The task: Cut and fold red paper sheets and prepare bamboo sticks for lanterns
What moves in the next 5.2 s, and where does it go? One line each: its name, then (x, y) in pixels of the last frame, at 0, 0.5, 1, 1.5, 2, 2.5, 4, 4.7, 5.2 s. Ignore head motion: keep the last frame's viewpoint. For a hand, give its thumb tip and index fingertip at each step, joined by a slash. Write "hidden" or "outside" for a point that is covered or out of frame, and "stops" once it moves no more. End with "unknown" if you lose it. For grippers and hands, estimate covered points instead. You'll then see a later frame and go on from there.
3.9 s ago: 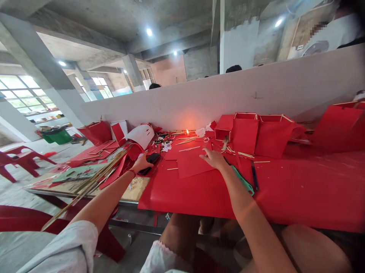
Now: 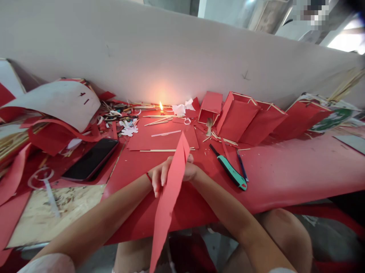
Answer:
red paper sheets: hidden hidden (178, 126) (179, 136) (181, 139) (180, 135) (183, 143) (180, 139) (163, 125)

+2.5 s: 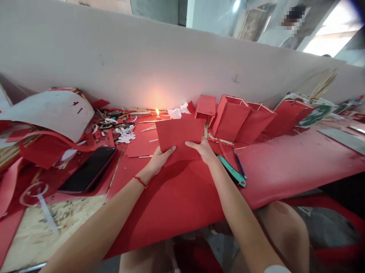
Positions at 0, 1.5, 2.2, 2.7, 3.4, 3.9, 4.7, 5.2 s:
red paper sheets: (180, 139) (182, 146) (180, 143) (162, 130) (141, 125) (171, 141) (166, 195) (179, 189)
thin bamboo stick: hidden hidden hidden hidden (168, 155) (194, 126) (178, 140) (183, 135)
left hand: (176, 146)/(177, 142) (178, 150)/(177, 148) (176, 149)/(174, 143) (164, 139)/(162, 135) (146, 133)/(148, 132) (167, 148)/(166, 145) (158, 189)/(145, 169) (170, 189)/(158, 164)
right hand: (185, 142)/(187, 136) (201, 129)/(202, 137) (184, 146)/(186, 136) (188, 136)/(187, 139) (178, 156)/(177, 156) (194, 135)/(191, 139) (184, 152)/(184, 150) (185, 143)/(184, 145)

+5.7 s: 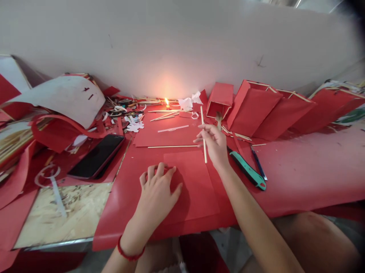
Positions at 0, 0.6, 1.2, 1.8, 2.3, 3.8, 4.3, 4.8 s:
thin bamboo stick: (204, 135) (173, 187) (167, 190) (167, 189) (167, 189) (165, 190) (165, 189) (171, 182)
left hand: (177, 181)/(175, 169) (164, 175)/(169, 168) (170, 171)/(173, 156) (169, 172)/(169, 157) (168, 171)/(169, 156) (162, 180)/(169, 170) (160, 180)/(169, 174) (167, 178)/(175, 166)
right hand: (202, 130)/(198, 129) (169, 182)/(169, 181) (164, 192)/(162, 191) (162, 194)/(161, 189) (161, 196)/(161, 190) (158, 193)/(162, 194) (158, 195)/(164, 195) (168, 189)/(170, 191)

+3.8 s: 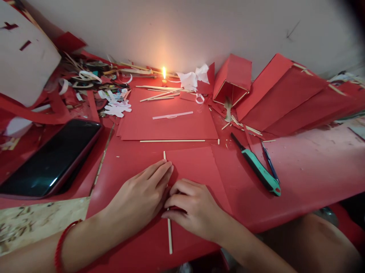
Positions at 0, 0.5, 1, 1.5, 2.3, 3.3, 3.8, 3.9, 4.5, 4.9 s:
red paper sheets: (195, 190) (195, 190) (195, 190) (195, 190) (195, 197) (164, 138) (150, 130) (162, 143) (176, 202) (183, 202)
thin bamboo stick: (168, 203) (168, 201) (175, 191) (233, 162) (240, 167) stops
left hand: (162, 188)/(171, 174) (160, 189)/(170, 177) (170, 189)/(179, 171) (172, 190)/(180, 172) (170, 188)/(176, 171) (148, 162)/(156, 151) (150, 155)/(152, 145) (155, 165)/(158, 156) (155, 161)/(151, 136) (172, 238)/(193, 201)
right hand: (160, 213)/(164, 211) (159, 215)/(166, 210) (173, 204)/(175, 204) (241, 178)/(236, 173) (213, 185)/(220, 180) (169, 157)/(175, 150) (192, 141)/(191, 140) (195, 140)/(197, 146) (190, 167)/(201, 175) (196, 166)/(205, 165)

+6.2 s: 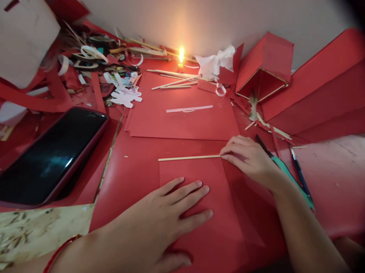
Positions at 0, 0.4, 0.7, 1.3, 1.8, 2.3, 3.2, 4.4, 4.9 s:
thin bamboo stick: (190, 158) (191, 157) (189, 157) (188, 158) (188, 157) (188, 158) (194, 145) (221, 127) (224, 133)
left hand: (188, 257)/(215, 216) (188, 253)/(216, 213) (187, 251)/(216, 214) (188, 250)/(215, 213) (187, 249)/(215, 213) (187, 252)/(216, 214) outside/(228, 232) (225, 131)/(207, 127) (224, 136)/(211, 140)
right hand: (223, 153)/(221, 158) (225, 150)/(222, 155) (224, 151)/(222, 155) (223, 151)/(221, 155) (224, 151)/(222, 155) (213, 154)/(210, 155) (229, 148)/(226, 150) (245, 131)/(244, 134) (242, 138)/(240, 136)

